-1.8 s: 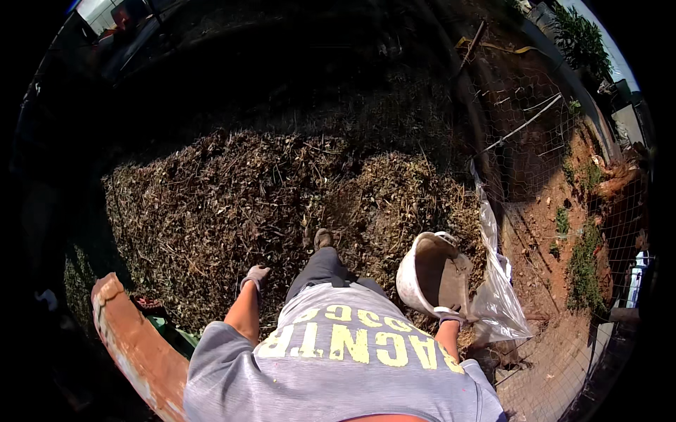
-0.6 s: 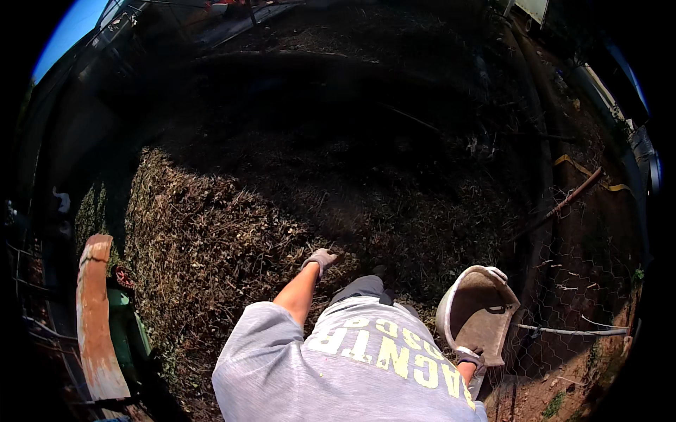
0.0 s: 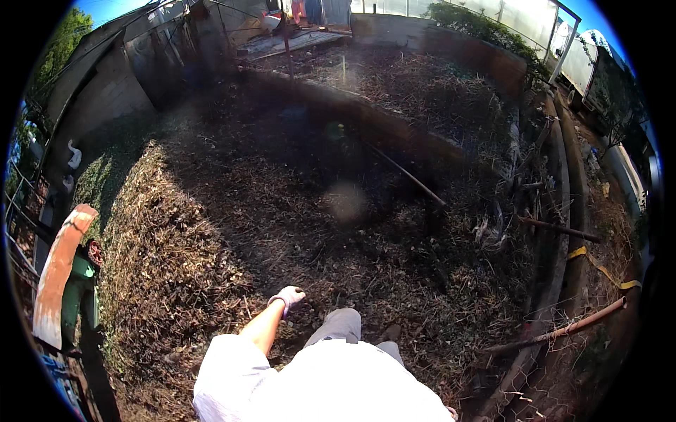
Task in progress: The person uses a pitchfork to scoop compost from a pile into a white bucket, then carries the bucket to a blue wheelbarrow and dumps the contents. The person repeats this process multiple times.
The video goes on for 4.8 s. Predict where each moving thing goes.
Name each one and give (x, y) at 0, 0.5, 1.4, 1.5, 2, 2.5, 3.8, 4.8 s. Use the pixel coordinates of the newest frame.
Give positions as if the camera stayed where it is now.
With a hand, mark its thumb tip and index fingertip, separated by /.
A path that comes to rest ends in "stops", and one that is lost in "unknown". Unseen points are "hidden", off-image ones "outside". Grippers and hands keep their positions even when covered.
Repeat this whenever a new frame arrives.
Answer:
white cut-open plastic bucket: (450, 352) (485, 269) (403, 155) (405, 155) (390, 156) (369, 218) (396, 225) (385, 232)
pitchfork with long wooden handle: (407, 174) (407, 174) (407, 174) (407, 174) (407, 174) (407, 174) (396, 141) (350, 221)
left hand: (305, 295)/(303, 293) (345, 282)/(341, 282) (390, 179)/(396, 178) (402, 183)/(404, 184) (396, 187)/(400, 188) (397, 222)/(390, 225) (427, 216)/(424, 222) (399, 222)/(399, 222)
right hand: (441, 370)/(438, 364) (499, 286)/(498, 285) (424, 152)/(420, 147) (423, 147)/(417, 146) (408, 140)/(402, 140) (418, 150)/(417, 152) (432, 165)/(434, 163) (395, 151)/(390, 149)

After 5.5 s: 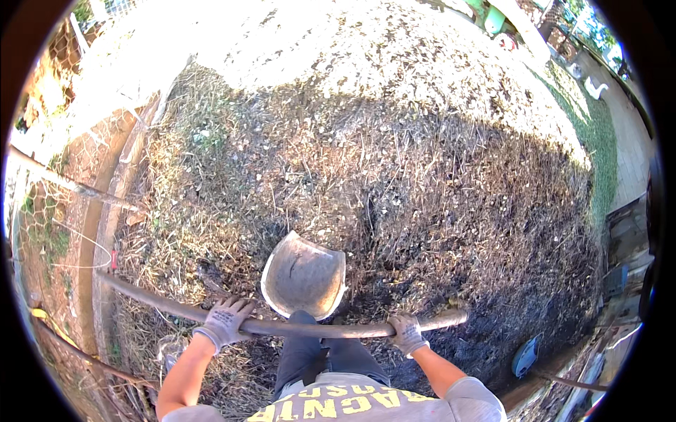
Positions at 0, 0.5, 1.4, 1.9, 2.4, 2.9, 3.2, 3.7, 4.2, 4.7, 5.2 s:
pitchfork with long wooden handle: (290, 330) (326, 214) (343, 142) (354, 144) (312, 220) (364, 175) (318, 224) (308, 266) (322, 267) (300, 233) (293, 207)
left hand: (251, 330)/(254, 302) (247, 336)/(241, 323) (308, 311)/(295, 307) (322, 268)/(314, 262) (313, 387)/(303, 383) (330, 267)/(324, 258) (298, 374)/(289, 368) (300, 351)/(296, 340) (309, 339)/(304, 333) (308, 339)/(303, 334) (293, 375)/(287, 369)
right hand: (390, 335)/(389, 321) (410, 152)/(403, 144) (351, 144)/(353, 148) (374, 98)/(375, 100) (316, 235)/(318, 240) (389, 116)/(393, 121) (328, 226)/(332, 230) (337, 189)/(339, 193) (358, 178)/(359, 181) (356, 183)/(359, 186) (319, 228)/(325, 229)

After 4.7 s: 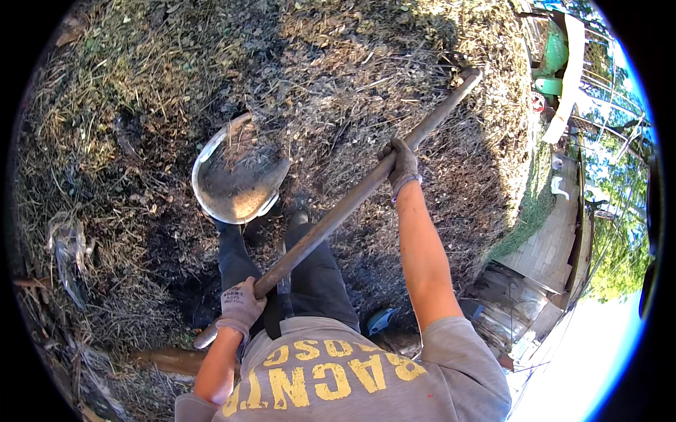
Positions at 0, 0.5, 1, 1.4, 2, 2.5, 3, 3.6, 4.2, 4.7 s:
pitchfork with long wooden handle: (354, 197) (347, 178) (309, 179) (358, 164) (289, 215) (411, 159) (286, 233) (330, 192) (396, 168) (293, 226)
left hand: (262, 296)/(254, 286) (226, 327)/(216, 317) (232, 349)/(224, 343) (240, 313)/(232, 304) (237, 374)/(225, 369) (308, 264)/(296, 248) (231, 372)/(221, 365) (247, 313)/(240, 306) (281, 266)/(273, 252) (233, 364)/(224, 357)
right hand: (393, 139)/(393, 144) (341, 175)/(342, 176) (302, 167)/(302, 171) (358, 157)/(356, 162) (283, 205)/(283, 207) (456, 93)/(455, 101) (282, 216)/(282, 217) (348, 144)/(342, 153) (439, 108)/(438, 115) (292, 205)/(291, 210)

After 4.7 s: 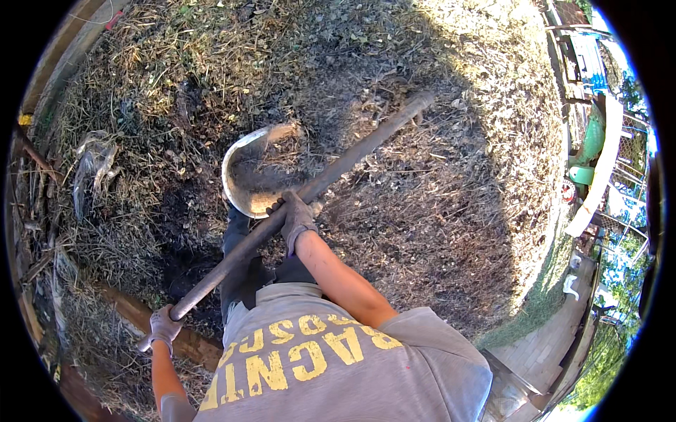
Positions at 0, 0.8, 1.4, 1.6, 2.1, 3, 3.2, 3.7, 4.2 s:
pitchfork with long wooden handle: (287, 211) (246, 227) (313, 198) (272, 219) (281, 227) (308, 231) (309, 230) (301, 235) (281, 243)
left hand: (182, 318)/(178, 308) (179, 361)/(171, 351) (219, 271)/(215, 262) (189, 321)/(185, 313) (185, 292)/(180, 283) (199, 293)/(198, 287) (200, 292)/(198, 286) (209, 300)/(206, 292) (201, 296)/(199, 287)
right hand: (292, 189)/(290, 195) (239, 223)/(239, 226) (366, 142)/(365, 147) (290, 180)/(288, 184) (330, 186)/(329, 193) (351, 122)/(351, 119) (353, 136)/(353, 127) (341, 112)/(343, 111) (160, 226)/(155, 213)

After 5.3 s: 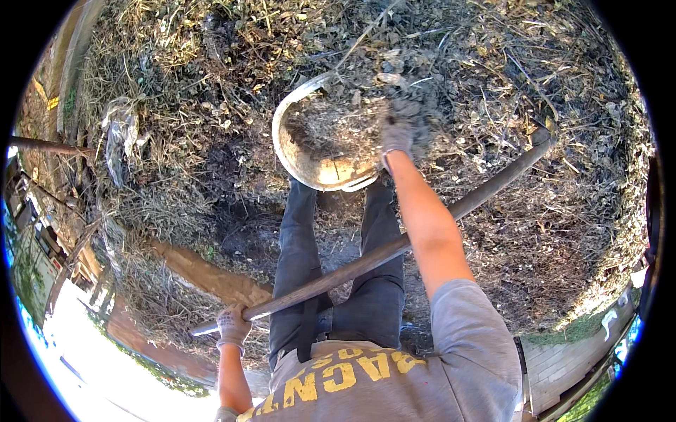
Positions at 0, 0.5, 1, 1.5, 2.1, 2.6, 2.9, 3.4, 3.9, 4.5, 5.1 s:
pitchfork with long wooden handle: (386, 253) (368, 263) (364, 263) (358, 254) (368, 249) (375, 246) (370, 246) (365, 249) (362, 247) (362, 246) (352, 254)
left hand: (245, 314)/(245, 308) (238, 298)/(239, 291) (235, 286)/(237, 281) (233, 288)/(235, 281) (232, 288)/(233, 280) (235, 293)/(236, 284) (233, 289)/(234, 281) (236, 289)/(237, 281) (235, 283)/(235, 276) stops
right hand: (392, 128)/(395, 121) (367, 152)/(358, 151) (342, 127)/(331, 122) (363, 116)/(354, 105) (355, 51)/(373, 41) (354, 110)/(358, 115) (332, 133)/(330, 123) (332, 150)/(326, 140) (357, 67)/(361, 60) (383, 59)/(397, 64) (318, 176)/(331, 169)

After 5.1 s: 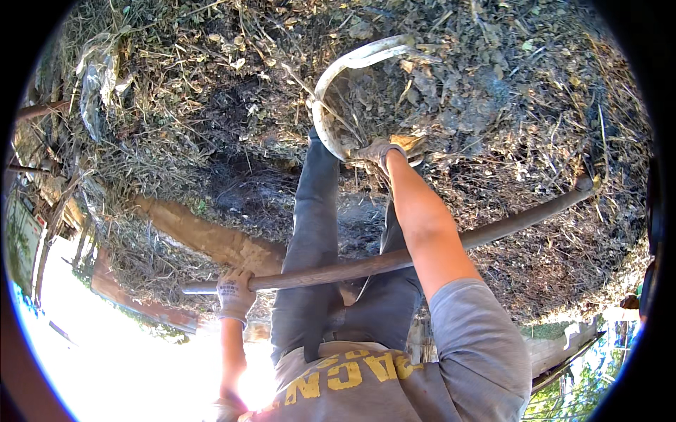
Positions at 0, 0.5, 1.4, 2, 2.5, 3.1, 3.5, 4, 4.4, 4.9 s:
pitchfork with long wooden handle: (393, 261) (390, 258) (390, 292) (418, 329) (486, 330) (433, 290) (485, 270) (480, 311) (429, 259) (312, 256)
left hand: (250, 285)/(251, 276) (251, 286)/(253, 276) (256, 324)/(256, 315) (258, 387)/(254, 376) (291, 325)/(292, 309) (238, 328)/(235, 315) (309, 311)/(306, 294) (273, 306)/(273, 295) (266, 333)/(260, 319) (163, 326)/(157, 311)
right hand: (356, 154)/(370, 146) (371, 141)/(370, 137) (594, 250)/(595, 247) (547, 297)/(548, 284) (544, 332)/(536, 334) (470, 308)/(467, 302) (572, 231)/(563, 231) (536, 320)/(530, 318) (511, 197)/(503, 202) (305, 279)/(306, 282)

